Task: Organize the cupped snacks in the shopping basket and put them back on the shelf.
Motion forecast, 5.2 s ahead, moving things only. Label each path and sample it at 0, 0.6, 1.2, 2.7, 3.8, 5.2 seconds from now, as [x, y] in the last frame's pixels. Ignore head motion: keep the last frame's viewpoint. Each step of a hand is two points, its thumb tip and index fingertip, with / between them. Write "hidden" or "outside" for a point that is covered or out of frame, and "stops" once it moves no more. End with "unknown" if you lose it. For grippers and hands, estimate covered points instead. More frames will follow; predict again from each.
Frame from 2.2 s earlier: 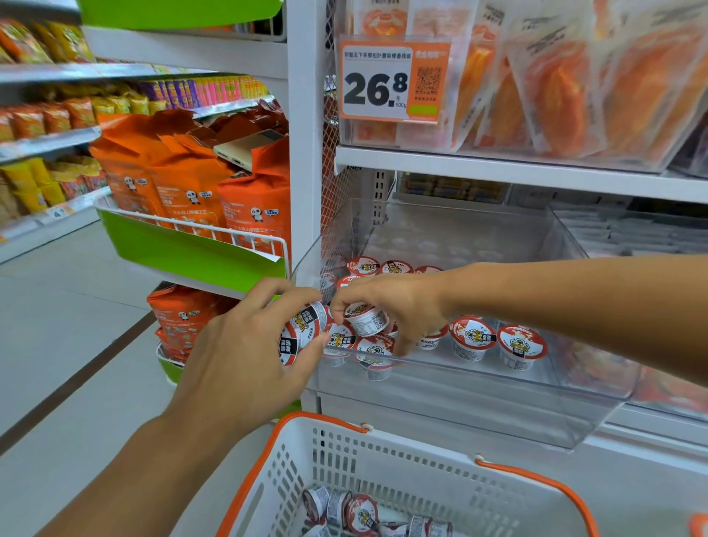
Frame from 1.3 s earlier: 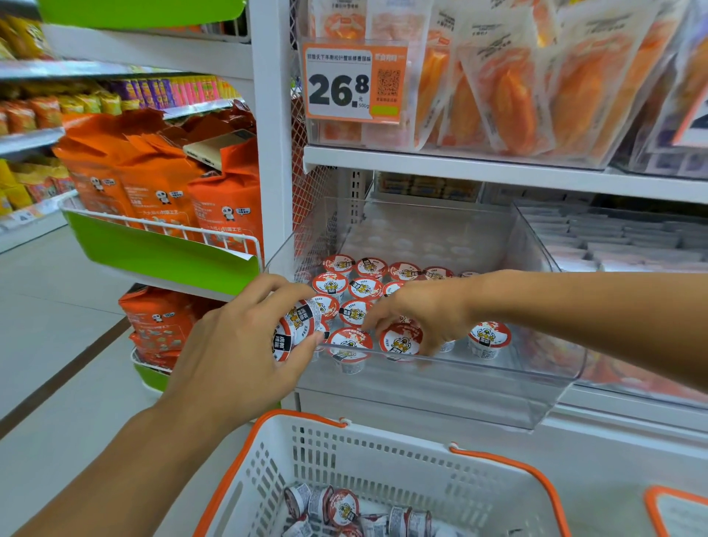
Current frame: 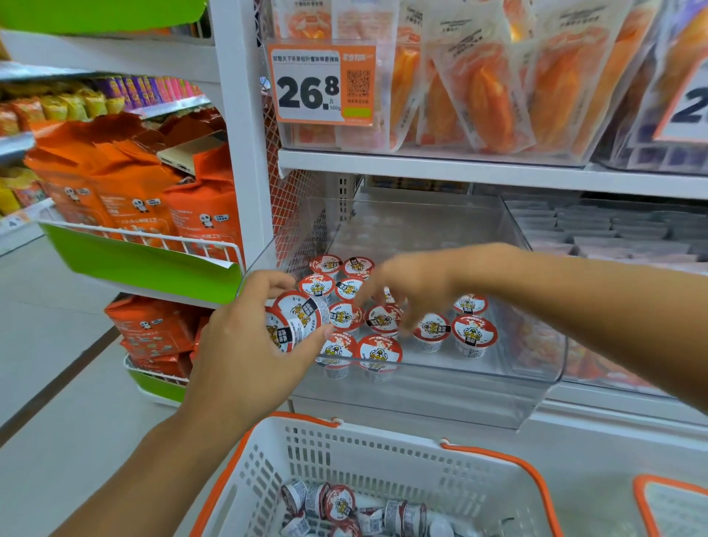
red-lidded snack cup: [473, 335] [454, 363] [418, 363] [423, 360] stops
red-lidded snack cup: [297, 317] [356, 325] [352, 318] [477, 359] [475, 365] [475, 365]
left hand: [334, 331]/[300, 286] [381, 337]/[378, 299] [386, 334]/[369, 302] [407, 334]/[399, 354] [375, 342]/[365, 360] outside
right hand: [392, 332]/[356, 308] [449, 354]/[428, 336] [416, 378]/[382, 340] [462, 351]/[451, 353] [522, 473]/[483, 442] outside

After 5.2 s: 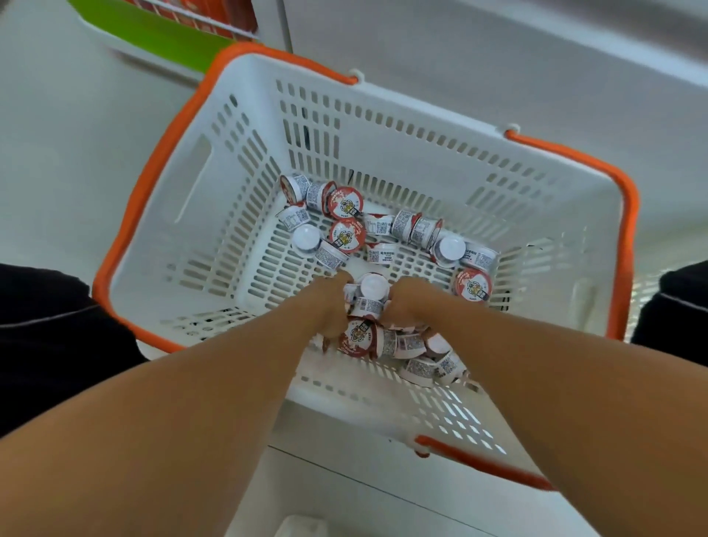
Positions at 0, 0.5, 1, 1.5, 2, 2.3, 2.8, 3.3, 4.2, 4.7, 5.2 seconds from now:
red-lidded snack cup: hidden [437, 285] hidden hidden outside outside outside outside stops
left hand: [339, 330]/[345, 285] [396, 305]/[390, 234] unknown
right hand: [386, 320]/[398, 312] [411, 225]/[405, 282] unknown

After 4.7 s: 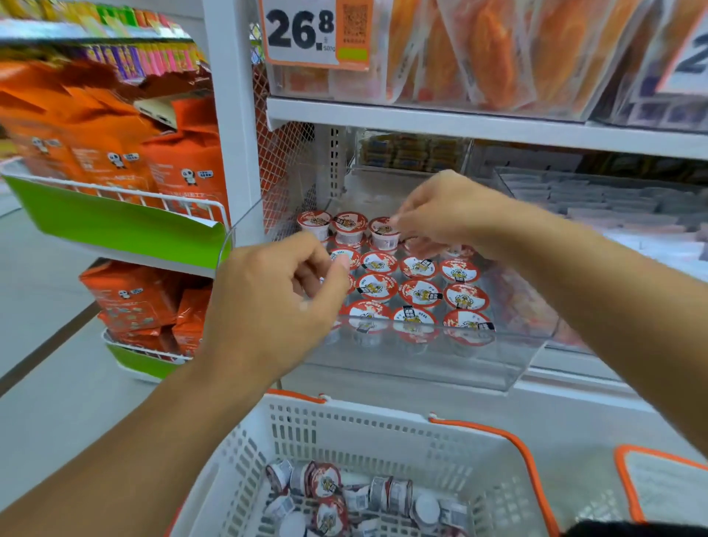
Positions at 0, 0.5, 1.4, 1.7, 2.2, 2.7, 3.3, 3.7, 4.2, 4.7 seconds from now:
red-lidded snack cup: hidden hidden hidden hidden hidden outside [443, 467] [515, 397] [453, 232] [421, 234]
red-lidded snack cup: hidden hidden hidden hidden hidden hidden outside [548, 514] [500, 277] [451, 232]
red-lidded snack cup: hidden hidden hidden hidden hidden hidden [414, 502] [453, 415] [374, 248] [370, 258]
red-lidded snack cup: hidden hidden hidden hidden hidden hidden [350, 478] [410, 451] [343, 271] [343, 277]
red-lidded snack cup: hidden hidden hidden hidden hidden hidden [335, 518] [396, 532] hidden hidden
left hand: [344, 255]/[328, 283] outside outside outside outside outside [385, 428]/[373, 421] [507, 487]/[483, 412] [396, 289]/[362, 223] [377, 293]/[352, 235]
right hand: [391, 220]/[401, 230] outside outside outside outside outside [424, 454]/[417, 529] [501, 357]/[436, 446] [459, 238]/[452, 252] [432, 227]/[443, 242]

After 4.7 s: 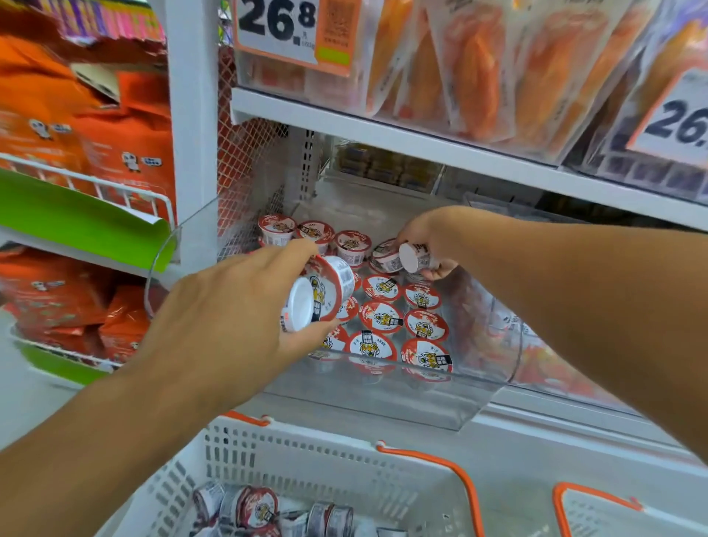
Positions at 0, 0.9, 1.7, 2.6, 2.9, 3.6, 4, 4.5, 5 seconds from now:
red-lidded snack cup: [417, 258] [428, 268] [427, 269] [427, 269] hidden hidden hidden hidden hidden
red-lidded snack cup: [330, 287] [327, 284] [330, 287] [326, 288] [291, 268] [271, 255] [265, 252] [260, 253] [254, 256]
red-lidded snack cup: [297, 304] [294, 302] [298, 305] [292, 305] [257, 283] [208, 270] [207, 268] [241, 269] [310, 259]
left hand: [333, 327]/[312, 258] [335, 322]/[304, 258] [336, 328]/[310, 262] [333, 328]/[303, 258] [310, 304]/[279, 237] [221, 285]/[202, 244] [226, 289]/[188, 239] [260, 282]/[247, 225] [229, 275]/[231, 275]
right hand: [399, 250]/[408, 266] [408, 273]/[418, 251] [386, 267]/[404, 247] [385, 263]/[378, 232] [314, 234]/[316, 254] [281, 243]/[280, 253] [276, 247]/[283, 248] [243, 245]/[235, 257] [309, 261]/[326, 253]

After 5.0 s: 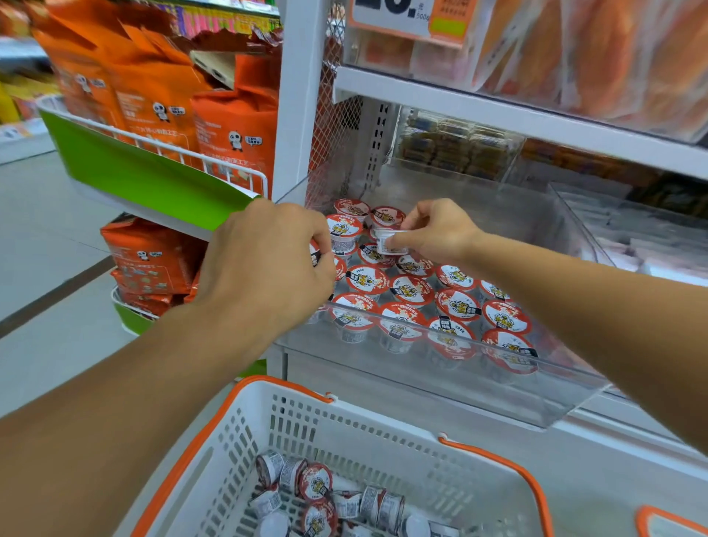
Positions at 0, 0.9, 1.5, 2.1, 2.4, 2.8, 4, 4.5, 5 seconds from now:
red-lidded snack cup: [317, 257] [367, 242] [422, 253] hidden hidden hidden [433, 259] stops
red-lidded snack cup: hidden hidden hidden hidden hidden hidden [565, 447] [521, 361] [540, 262]
red-lidded snack cup: hidden hidden hidden hidden hidden hidden outside [620, 471] [619, 333]
red-lidded snack cup: hidden hidden hidden hidden hidden hidden [443, 487] [417, 388] [378, 308]
red-lidded snack cup: hidden hidden hidden hidden hidden hidden [505, 500] [486, 406] [438, 314]
left hand: [327, 247]/[328, 248] [335, 196]/[352, 199] [352, 255]/[354, 259] outside/[290, 532] outside outside outside/[464, 454] [494, 467]/[463, 379] [456, 364]/[411, 296]
right hand: [388, 243]/[404, 237] [356, 243]/[356, 249] [427, 246]/[436, 254] outside outside outside [560, 437]/[524, 481] [515, 348]/[496, 391] [527, 272]/[530, 286]

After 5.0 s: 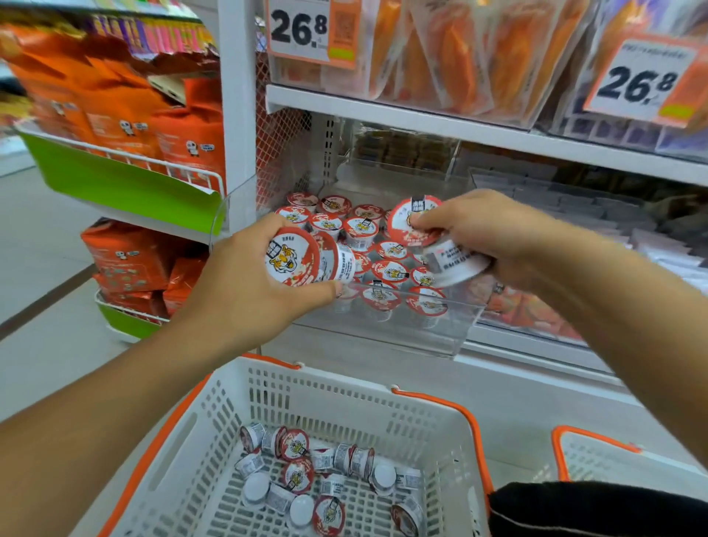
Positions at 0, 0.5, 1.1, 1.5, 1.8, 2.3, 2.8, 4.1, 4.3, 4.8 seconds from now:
red-lidded snack cup: [414, 221] [395, 239] [394, 241] [394, 241] [394, 241] [394, 241] hidden hidden hidden hidden
red-lidded snack cup: [455, 261] [421, 245] [423, 247] [430, 249] [439, 249] [430, 249] [420, 250] hidden hidden hidden
red-lidded snack cup: [291, 257] [300, 255] [306, 264] [303, 266] [304, 269] [304, 266] [267, 234] [273, 237] stops
red-lidded snack cup: [334, 259] [338, 254] [345, 263] [339, 263] [338, 265] [338, 263] [297, 228] [239, 229] [309, 230] [315, 247]
red-lidded snack cup: hidden hidden hidden hidden hidden hidden hidden hidden [221, 251] [247, 252]
left hand: [348, 291]/[315, 248] [349, 281]/[314, 237] [357, 291]/[322, 246] [352, 292]/[317, 250] [351, 297]/[318, 251] [351, 297]/[320, 250] [314, 258]/[275, 219] [266, 252]/[232, 187] [264, 254]/[234, 249] [278, 278]/[263, 236]
right hand: [405, 229]/[412, 241] [412, 227]/[410, 233] [407, 230]/[412, 234] [408, 251]/[425, 235] [440, 272]/[440, 238] [428, 254]/[432, 229] [325, 203]/[330, 222] [235, 231]/[243, 241] [310, 231]/[315, 235] [325, 244]/[331, 246]

